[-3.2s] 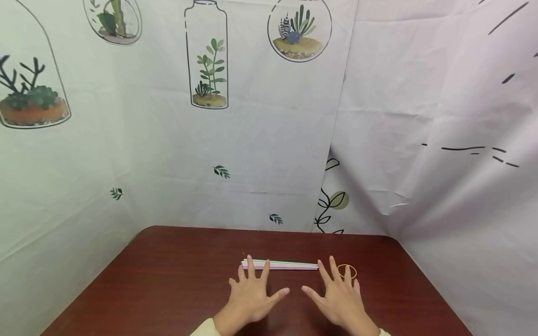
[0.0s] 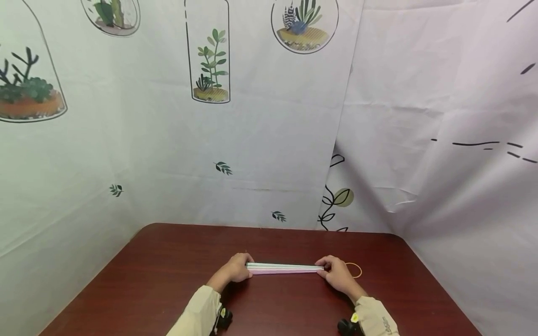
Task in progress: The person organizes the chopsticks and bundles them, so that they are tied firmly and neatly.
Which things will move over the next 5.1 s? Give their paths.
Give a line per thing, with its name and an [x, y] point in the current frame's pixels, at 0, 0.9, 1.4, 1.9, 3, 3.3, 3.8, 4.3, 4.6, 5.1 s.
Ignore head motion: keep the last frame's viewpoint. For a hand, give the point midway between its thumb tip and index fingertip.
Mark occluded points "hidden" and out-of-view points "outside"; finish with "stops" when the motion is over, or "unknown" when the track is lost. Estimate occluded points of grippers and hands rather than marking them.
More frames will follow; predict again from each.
bunch of pastel chopsticks: [287, 269] [286, 272] [286, 270] [287, 270] [290, 266] [291, 263] [292, 258] stops
left hand: [247, 273] [248, 276] [248, 276] [247, 278] [255, 273] [258, 270] [256, 261] [256, 261] stops

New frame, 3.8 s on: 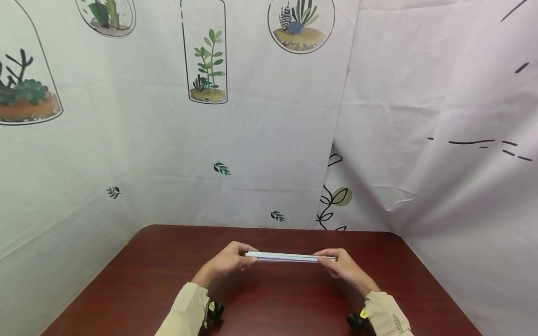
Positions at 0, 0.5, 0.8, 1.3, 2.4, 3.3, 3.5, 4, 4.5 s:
bunch of pastel chopsticks: [291, 258] [292, 257] [292, 258] [292, 258] [295, 251] [298, 250] [297, 244] [305, 219] [300, 214]
left hand: [254, 262] [255, 262] [255, 263] [259, 262] [261, 253] [264, 254] [264, 244] [278, 223] [278, 215]
right hand: [313, 262] [314, 263] [314, 263] [313, 264] [304, 254] [314, 252] [314, 248] [326, 225] [318, 217]

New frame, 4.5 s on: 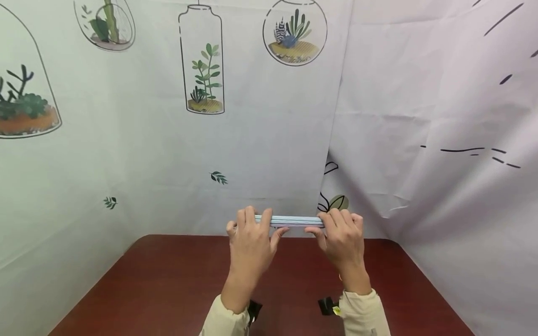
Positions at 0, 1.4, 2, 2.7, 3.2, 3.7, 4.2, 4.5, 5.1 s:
bunch of pastel chopsticks: [296, 221] [294, 229] [300, 234] [297, 231] [298, 230] [297, 230] [292, 228] stops
left hand: [274, 223] [266, 223] [271, 234] [273, 235] [272, 235] [270, 233] [265, 232] stops
right hand: [313, 225] [311, 231] [316, 239] [312, 232] [310, 230] [309, 230] [357, 221] [362, 222] [352, 275]

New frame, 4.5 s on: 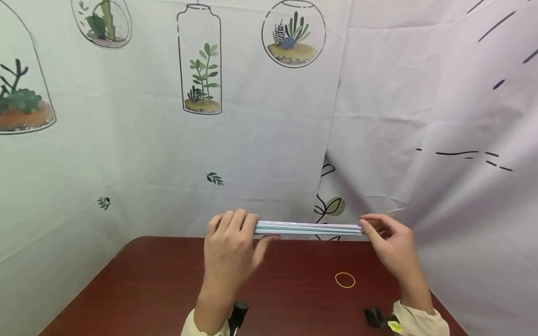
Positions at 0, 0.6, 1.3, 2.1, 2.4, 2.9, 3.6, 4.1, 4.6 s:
bunch of pastel chopsticks: [290, 229] [292, 229] [289, 229] [289, 229] [291, 231] [290, 231] [301, 243] [296, 237] [287, 235]
yellow rubber band: [345, 280] [345, 280] [342, 267] [368, 229] [366, 238] [362, 234] [347, 240] [340, 245] [332, 248]
left hand: [263, 232] [262, 234] [258, 233] [260, 233] [261, 234] [259, 234] [268, 242] [268, 240] [256, 236]
right hand: [361, 224] [349, 277] [344, 261] [360, 225] [357, 234] [354, 227] [337, 239] [330, 243] [326, 247]

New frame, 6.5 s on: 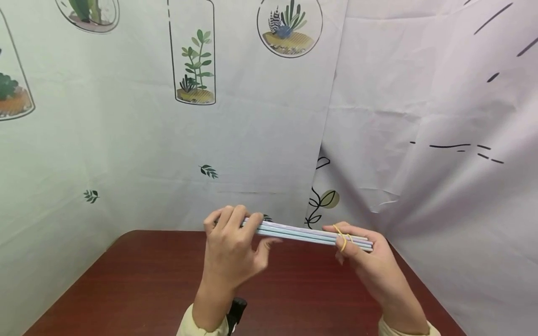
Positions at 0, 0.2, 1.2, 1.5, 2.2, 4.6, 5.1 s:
bunch of pastel chopsticks: [298, 234] [299, 235] [285, 231] [287, 231] [285, 228] [305, 236] [305, 236]
yellow rubber band: [344, 239] [343, 239] [337, 240] [342, 245] [356, 244] [326, 236] [314, 233]
left hand: [265, 230] [266, 232] [239, 236] [240, 235] [244, 235] [269, 234] [273, 239]
right hand: [329, 242] [328, 240] [313, 258] [326, 266] [367, 243] [320, 225] unknown

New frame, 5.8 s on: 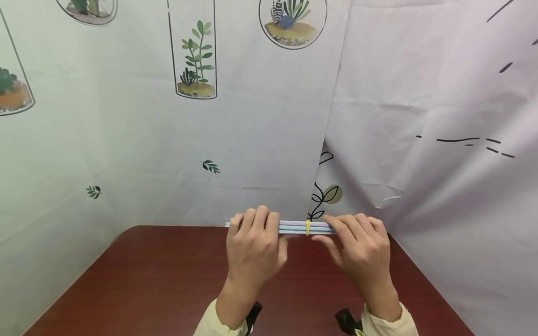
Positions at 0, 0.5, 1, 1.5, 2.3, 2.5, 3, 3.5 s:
bunch of pastel chopsticks: [306, 228] [311, 225] [316, 224] [322, 246] [309, 243] [305, 231] [298, 231] [292, 248]
yellow rubber band: [308, 227] [316, 225] [321, 224] [328, 246] [316, 243] [311, 231] [303, 231] [293, 248]
left hand: [272, 227] [290, 222] [289, 220] [276, 248] [278, 247] [276, 238] [271, 234] [263, 255]
right hand: [319, 229] [327, 224] [334, 227] [354, 255] [340, 248] [333, 235] [325, 238] [313, 250]

